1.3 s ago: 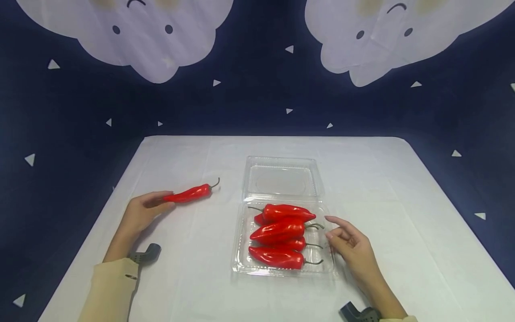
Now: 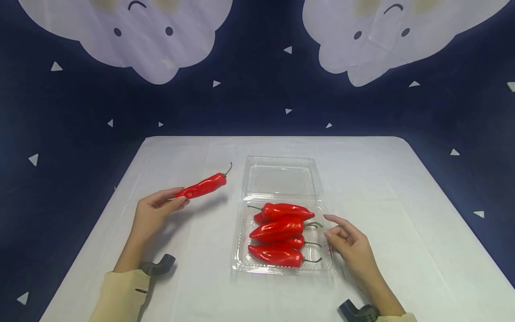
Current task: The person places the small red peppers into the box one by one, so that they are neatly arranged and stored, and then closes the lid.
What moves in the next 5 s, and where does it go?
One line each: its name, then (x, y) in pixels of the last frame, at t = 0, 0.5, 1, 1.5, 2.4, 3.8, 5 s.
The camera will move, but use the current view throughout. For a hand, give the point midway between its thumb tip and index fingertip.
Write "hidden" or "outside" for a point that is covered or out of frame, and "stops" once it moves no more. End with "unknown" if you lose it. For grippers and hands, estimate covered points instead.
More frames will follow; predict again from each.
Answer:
small red pepper: (204, 187) (239, 210) (277, 235) (284, 247) stops
clear plastic box with hinged lid: (282, 216) (282, 216) (282, 216) (282, 216) (282, 216) (284, 209) (286, 235)
left hand: (184, 194) (216, 216) (253, 237) (265, 251) (238, 196) (241, 172) (235, 227)
right hand: (327, 224) (327, 225) (326, 225) (327, 225) (328, 225) (328, 226) (339, 221)

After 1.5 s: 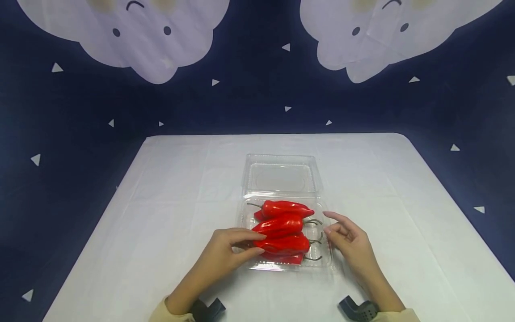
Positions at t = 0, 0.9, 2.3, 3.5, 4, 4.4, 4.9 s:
clear plastic box with hinged lid: (282, 214) (282, 214) (283, 207) (285, 232) stops
left hand: (265, 248) (237, 194) (240, 170) (235, 224) (237, 233) (235, 236) (238, 247)
right hand: (326, 222) (327, 222) (327, 223) (338, 218) (343, 240) (339, 247) (339, 248)

